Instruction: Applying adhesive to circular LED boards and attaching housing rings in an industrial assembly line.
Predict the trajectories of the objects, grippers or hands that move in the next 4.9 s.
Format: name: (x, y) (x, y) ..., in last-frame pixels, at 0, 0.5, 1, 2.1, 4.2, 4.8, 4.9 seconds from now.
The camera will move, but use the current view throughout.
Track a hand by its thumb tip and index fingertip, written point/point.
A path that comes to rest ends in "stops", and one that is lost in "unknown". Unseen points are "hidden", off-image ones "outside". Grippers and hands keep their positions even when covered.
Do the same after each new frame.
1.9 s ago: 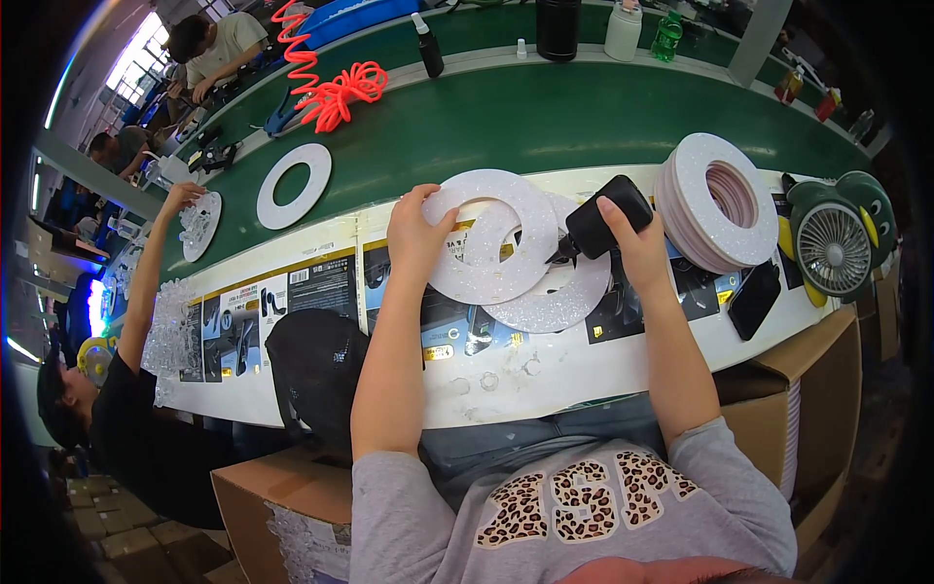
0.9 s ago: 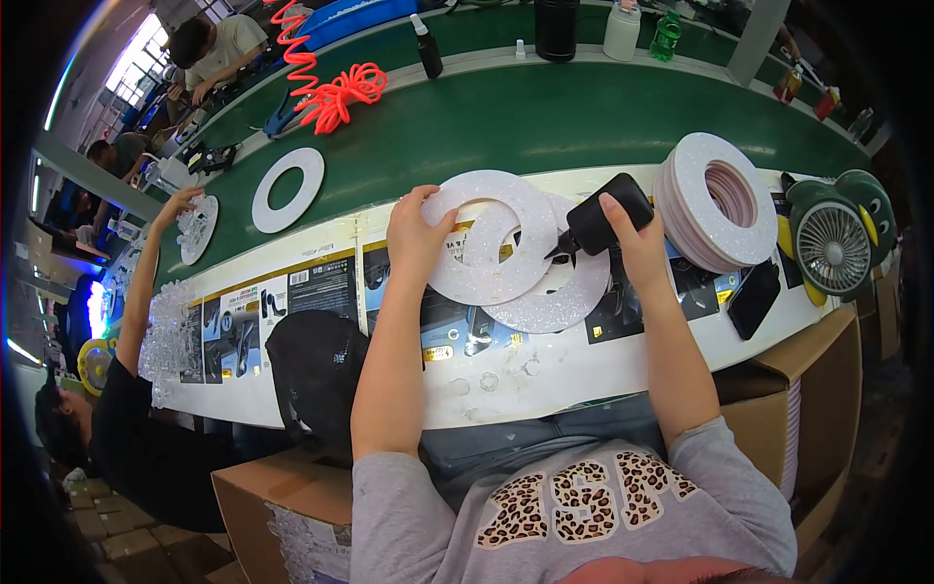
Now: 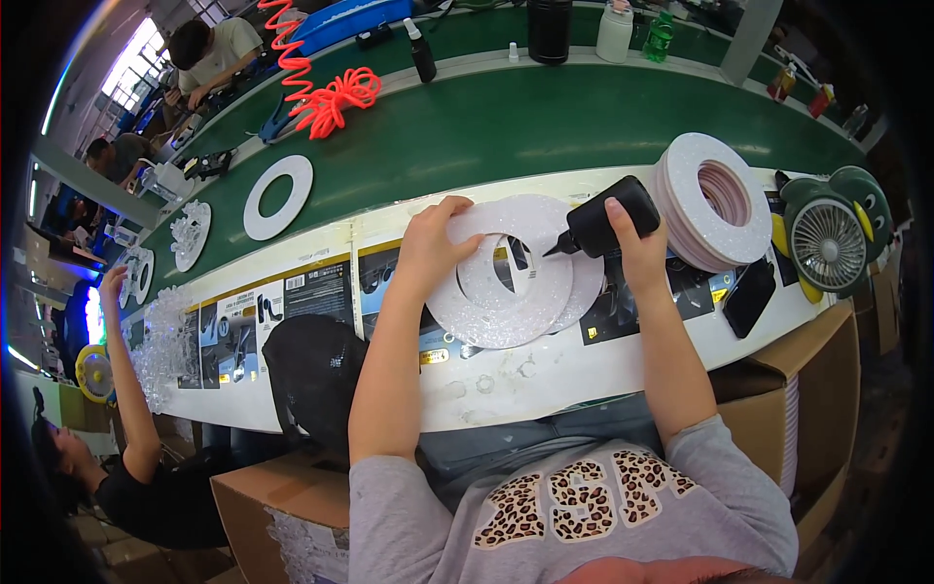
black glue bottle: (609, 218) (601, 222) (601, 222) (606, 213) (625, 208) stops

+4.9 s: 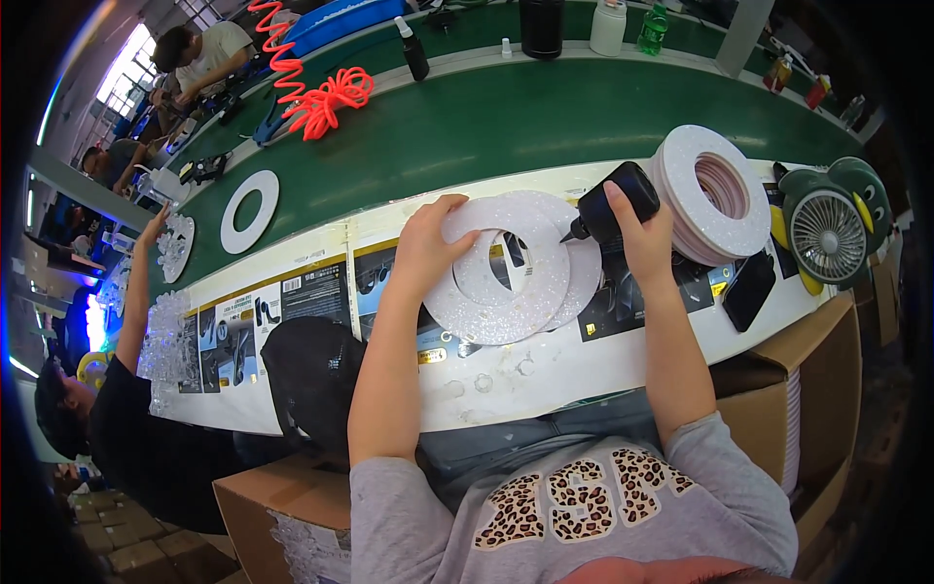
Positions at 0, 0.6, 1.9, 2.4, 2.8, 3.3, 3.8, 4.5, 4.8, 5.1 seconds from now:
white glittery ring: (494, 267) (495, 267) hidden hidden hidden (491, 263) (485, 238) (464, 216) (393, 133) (393, 133)
right hand: (607, 189)/(605, 197) (607, 191)/(606, 199) (607, 191)/(603, 199) (606, 190)/(602, 200) (605, 190)/(601, 199) (635, 167)/(627, 198) (634, 173)/(625, 203) (640, 169)/(626, 197) (641, 168)/(626, 204) (638, 168)/(628, 208)

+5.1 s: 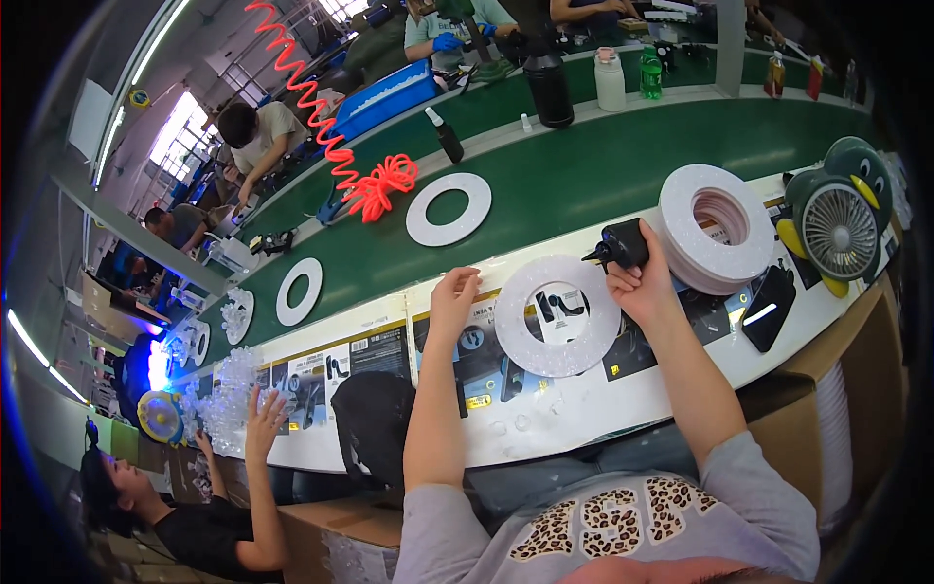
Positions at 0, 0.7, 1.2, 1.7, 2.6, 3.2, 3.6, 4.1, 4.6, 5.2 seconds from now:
black glue bottle: (622, 245) (615, 253) (603, 283) (590, 313) (588, 304) (588, 303) (587, 303) (587, 301) (578, 312) (576, 314)
white glittery ring: (558, 314) (558, 314) (552, 319) (541, 324) (533, 310) stops
left hand: (474, 277)/(478, 272) (528, 305)/(508, 276) (526, 308)/(503, 277) (519, 319)/(489, 293) (507, 301)/(481, 288) stops
right hand: (643, 219)/(638, 257) (628, 227)/(627, 260) (601, 267)/(598, 267) (577, 316)/(582, 310) (576, 304)/(579, 301) (574, 302)/(579, 300) (572, 302)/(577, 300) (572, 301)/(578, 298) (566, 316)/(569, 307) (561, 322)/(565, 310)

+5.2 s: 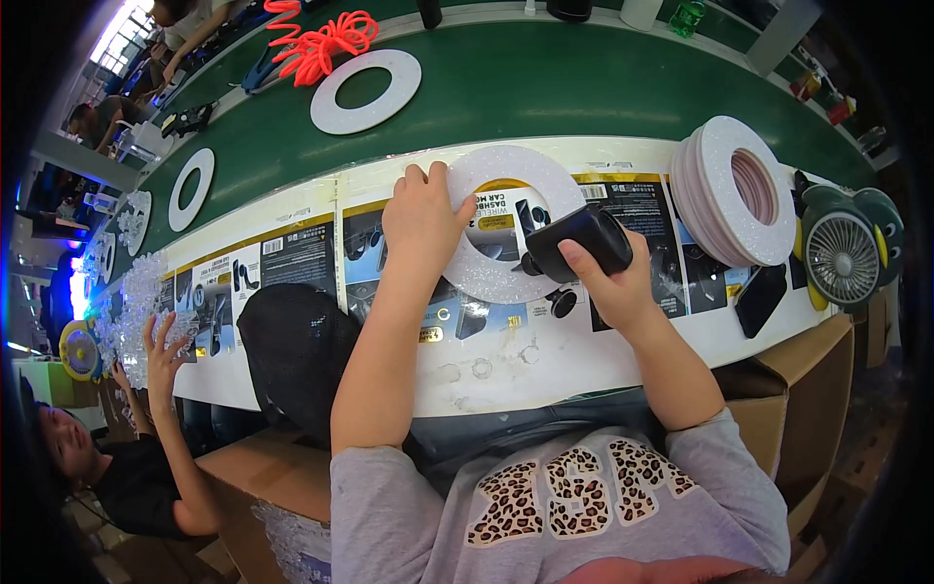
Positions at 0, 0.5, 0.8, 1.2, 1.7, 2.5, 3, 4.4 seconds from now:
black glue bottle: (578, 244) (579, 243) (579, 242) (583, 238) (592, 224) (626, 211) (593, 256) (576, 256)
left hand: (469, 202)/(439, 180) (467, 202)/(440, 172) (470, 202)/(439, 176) (471, 203)/(441, 179) (473, 203)/(440, 179) (491, 198)/(458, 174) (474, 203)/(444, 179) (471, 200)/(441, 173)
right hand: (558, 251)/(560, 234) (560, 247)/(562, 232) (562, 246)/(563, 232) (569, 234)/(569, 228) (596, 212)/(590, 204) (646, 198)/(632, 186) (585, 249)/(581, 244) (560, 259)/(561, 246)

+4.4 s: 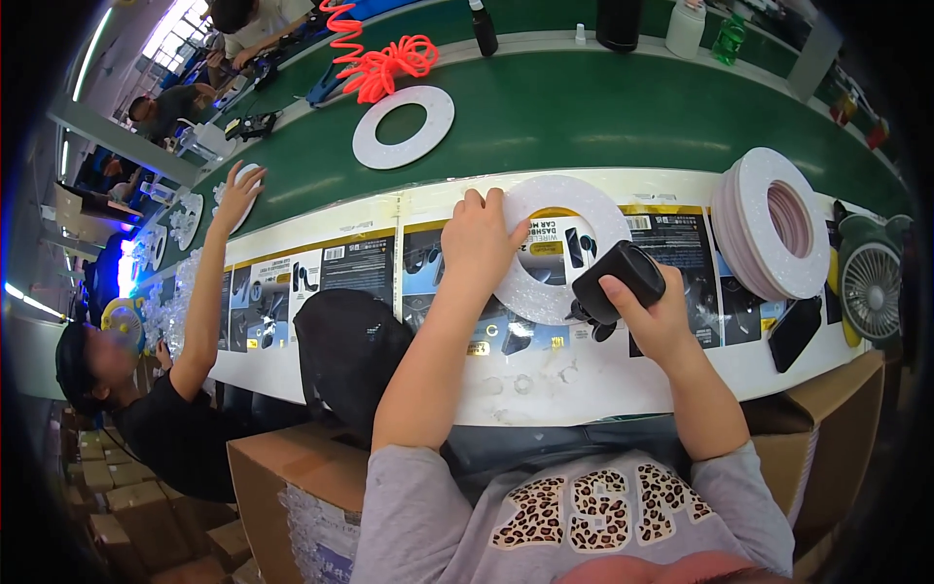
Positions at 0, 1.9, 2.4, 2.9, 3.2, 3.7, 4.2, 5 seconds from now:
black glue bottle: (616, 283) (631, 271) (630, 266) (645, 250) (654, 237) (663, 211) (667, 209) (656, 235)
white glittery ring: (556, 248) hidden (548, 242) (547, 244) (556, 232) (556, 227) (545, 214) (554, 226)
right hand: (601, 285)/(603, 273) (616, 265)/(615, 264) (616, 259)/(614, 261) (640, 237)/(632, 245) (665, 223)/(653, 223) (700, 193)/(674, 211) (680, 189)/(664, 206) (636, 226)/(637, 212)

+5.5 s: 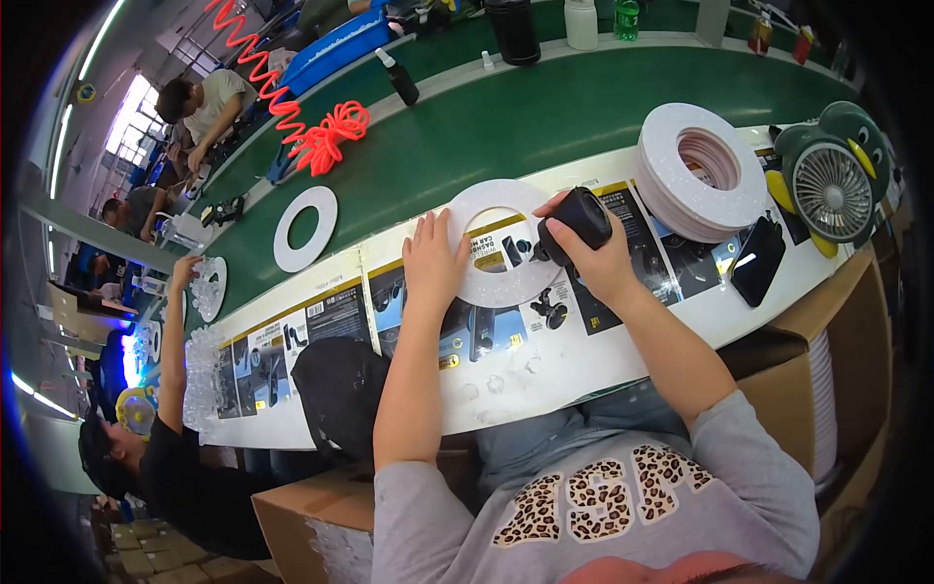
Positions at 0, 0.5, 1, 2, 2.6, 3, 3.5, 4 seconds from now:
black glue bottle: (574, 226) (568, 230) (571, 225) (577, 215) (578, 216) (580, 212) (605, 193) (608, 196)

